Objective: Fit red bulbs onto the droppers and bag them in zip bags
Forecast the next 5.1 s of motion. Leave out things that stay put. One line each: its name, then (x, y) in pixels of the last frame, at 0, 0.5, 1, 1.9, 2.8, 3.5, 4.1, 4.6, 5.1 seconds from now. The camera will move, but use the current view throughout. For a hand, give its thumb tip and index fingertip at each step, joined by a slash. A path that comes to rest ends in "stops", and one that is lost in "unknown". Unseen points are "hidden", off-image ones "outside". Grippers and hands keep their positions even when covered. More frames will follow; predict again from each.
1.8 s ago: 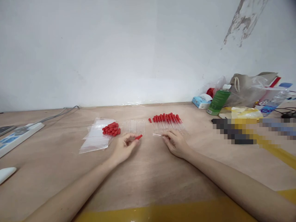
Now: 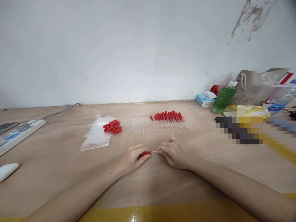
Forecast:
red rubber bulb: (146, 154) (157, 120) (153, 118) hidden hidden hidden hidden hidden hidden
clear glass dropper tube: (155, 152) (162, 126) hidden hidden hidden hidden hidden hidden hidden
red rubber bulb: hidden hidden hidden hidden (141, 139) (143, 139) (144, 145) (143, 148) (149, 133)
clear glass dropper tube: hidden hidden hidden (152, 122) (159, 131) (153, 140) (153, 143) (152, 147) (157, 138)
left hand: (150, 155)/(152, 154) (145, 148)/(146, 145) (145, 149)/(147, 148) (127, 130)/(128, 130) (136, 138)/(140, 137) (146, 142)/(147, 140) (147, 146)/(149, 146) (148, 149)/(150, 150) (142, 145)/(144, 134)
right hand: (161, 151)/(162, 154) (163, 129)/(166, 134) (154, 123)/(159, 126) (153, 124)/(154, 127) (165, 135)/(162, 134) (161, 143)/(159, 143) (161, 142)/(158, 144) (157, 145)/(158, 151) (160, 143)/(161, 149)

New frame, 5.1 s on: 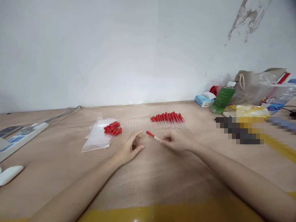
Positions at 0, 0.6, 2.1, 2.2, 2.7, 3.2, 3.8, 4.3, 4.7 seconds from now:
red rubber bulb: (150, 134) (160, 117) hidden hidden hidden hidden hidden hidden hidden
clear glass dropper tube: (158, 139) (163, 122) hidden hidden hidden hidden hidden hidden hidden
clear glass dropper tube: hidden hidden (163, 123) (164, 123) (151, 135) (150, 138) (151, 141) stops
left hand: (143, 146)/(145, 135) (143, 146)/(146, 144) (118, 131)/(120, 130) (119, 130)/(121, 128) (143, 139)/(139, 139) (144, 140)/(145, 139) (145, 145)/(147, 144) stops
right hand: (161, 144)/(162, 150) (162, 122)/(165, 127) (167, 130)/(164, 126) (168, 129)/(165, 125) (159, 139)/(153, 135) (156, 141)/(151, 138) stops

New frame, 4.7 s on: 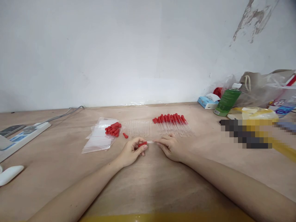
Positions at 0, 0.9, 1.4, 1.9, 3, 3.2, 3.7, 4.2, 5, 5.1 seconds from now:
red rubber bulb: (143, 144) (143, 151) (144, 152) (160, 117) hidden hidden hidden hidden hidden hidden
clear glass dropper tube: (152, 142) (153, 148) (152, 151) (164, 122) hidden hidden hidden hidden hidden hidden
red rubber bulb: (125, 136) (125, 136) (125, 136) (125, 135) (136, 136) (141, 143) (141, 142) (141, 145) (142, 151) (142, 151)
clear glass dropper tube: hidden hidden hidden hidden (151, 121) (158, 130) (152, 143) (151, 146) (151, 151) (150, 150)
left hand: (147, 146)/(146, 145) (148, 152)/(149, 153) (149, 154)/(151, 154) (130, 136)/(129, 133) (131, 139)/(136, 133) (140, 144)/(144, 143) (143, 144)/(144, 144) (145, 147)/(146, 147) (147, 153)/(148, 154) (147, 151)/(148, 152)
right hand: (159, 144)/(153, 142) (159, 149)/(155, 151) (158, 152)/(153, 154) (162, 124)/(165, 129) (153, 124)/(155, 126) (160, 131)/(159, 132) (159, 144)/(154, 144) (158, 146)/(153, 146) (155, 149)/(157, 154) (154, 148)/(157, 153)

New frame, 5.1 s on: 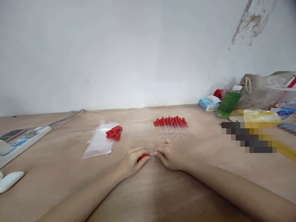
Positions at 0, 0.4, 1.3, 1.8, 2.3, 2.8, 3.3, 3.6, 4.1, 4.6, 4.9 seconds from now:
red rubber bulb: (144, 156) (155, 130) hidden hidden hidden hidden hidden hidden hidden hidden hidden
clear glass dropper tube: (152, 154) (162, 136) hidden hidden hidden hidden hidden hidden hidden hidden hidden
red rubber bulb: hidden hidden hidden hidden hidden (145, 152) (145, 147) (146, 149) (148, 155) (147, 158) (151, 145)
clear glass dropper tube: hidden hidden hidden (149, 132) (160, 131) (162, 138) (156, 146) (155, 148) (156, 154) (155, 155) (159, 147)
left hand: (149, 156)/(150, 156) (144, 151)/(145, 142) (142, 146)/(143, 145) (116, 132)/(114, 133) (116, 133)/(114, 135) (143, 151)/(147, 146) (148, 148)/(149, 150) (148, 149)/(151, 151) (151, 156)/(152, 157) (151, 158)/(152, 158) (144, 153)/(142, 152)
right hand: (156, 152)/(159, 157) (164, 138)/(166, 144) (150, 129)/(152, 128) (151, 131)/(151, 130) (162, 133)/(159, 130) (168, 142)/(163, 139) (163, 148)/(157, 146) (162, 150)/(156, 148) (162, 153)/(158, 154) (159, 155)/(160, 160) (164, 150)/(164, 153)

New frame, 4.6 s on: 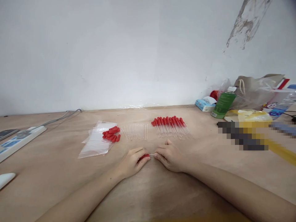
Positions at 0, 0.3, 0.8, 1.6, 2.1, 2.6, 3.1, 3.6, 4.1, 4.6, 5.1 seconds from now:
red rubber bulb: (145, 157) (149, 144) (150, 122) (149, 124) (149, 124) (149, 124) (149, 124) (149, 124) (149, 124) (149, 124) hidden
clear glass dropper tube: (153, 155) (157, 147) (154, 127) hidden hidden hidden hidden hidden hidden hidden hidden
red rubber bulb: hidden hidden hidden hidden hidden (143, 147) (141, 149) (142, 155) (143, 156) (148, 135) (152, 122)
clear glass dropper tube: hidden hidden hidden hidden (153, 120) (153, 146) (152, 150) (152, 153) (151, 155) (155, 142) hidden
left hand: (148, 157)/(150, 158) (142, 153)/(139, 152) (141, 153)/(138, 155) (124, 138)/(121, 138) (117, 136)/(116, 138) (142, 149)/(146, 146) (144, 151)/(146, 150) (148, 157)/(148, 155) (150, 159)/(150, 156) (142, 152)/(141, 141) (142, 152)/(143, 152)
right hand: (157, 155)/(158, 160) (161, 150)/(161, 153) (153, 127)/(156, 131) (146, 129)/(149, 132) (153, 123)/(153, 125) (161, 148)/(158, 148) (159, 152)/(156, 153) (158, 153)/(156, 155) (156, 154)/(154, 157) (159, 145)/(156, 147) (153, 126)/(156, 130)

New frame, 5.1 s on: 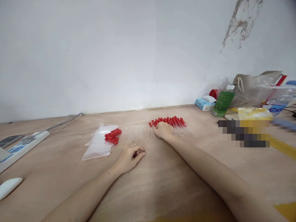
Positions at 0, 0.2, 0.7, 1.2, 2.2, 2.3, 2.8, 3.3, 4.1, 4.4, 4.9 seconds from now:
red rubber bulb: hidden hidden hidden hidden (134, 140) (141, 145) (145, 149) (145, 154) (149, 150) (156, 125) (152, 124)
clear glass dropper tube: hidden hidden hidden (163, 137) (161, 139) (158, 143) (154, 149) (154, 153) (157, 153) (160, 130) hidden
left hand: (144, 153)/(145, 153) (144, 153)/(145, 152) (143, 153)/(144, 143) (119, 129)/(118, 125) (136, 140)/(135, 139) (144, 146)/(140, 146) (147, 151)/(150, 149) (150, 155)/(151, 157) (146, 154)/(147, 145) (144, 153)/(145, 152) (144, 153)/(146, 151)
right hand: (155, 127)/(158, 131) (153, 128)/(156, 129) (149, 131)/(150, 131) (168, 141)/(164, 136) (167, 142)/(163, 142) (165, 146)/(162, 146) (161, 150)/(158, 151) (161, 151)/(159, 153) (162, 153)/(161, 157) (159, 131)/(164, 137) (152, 127)/(158, 129)

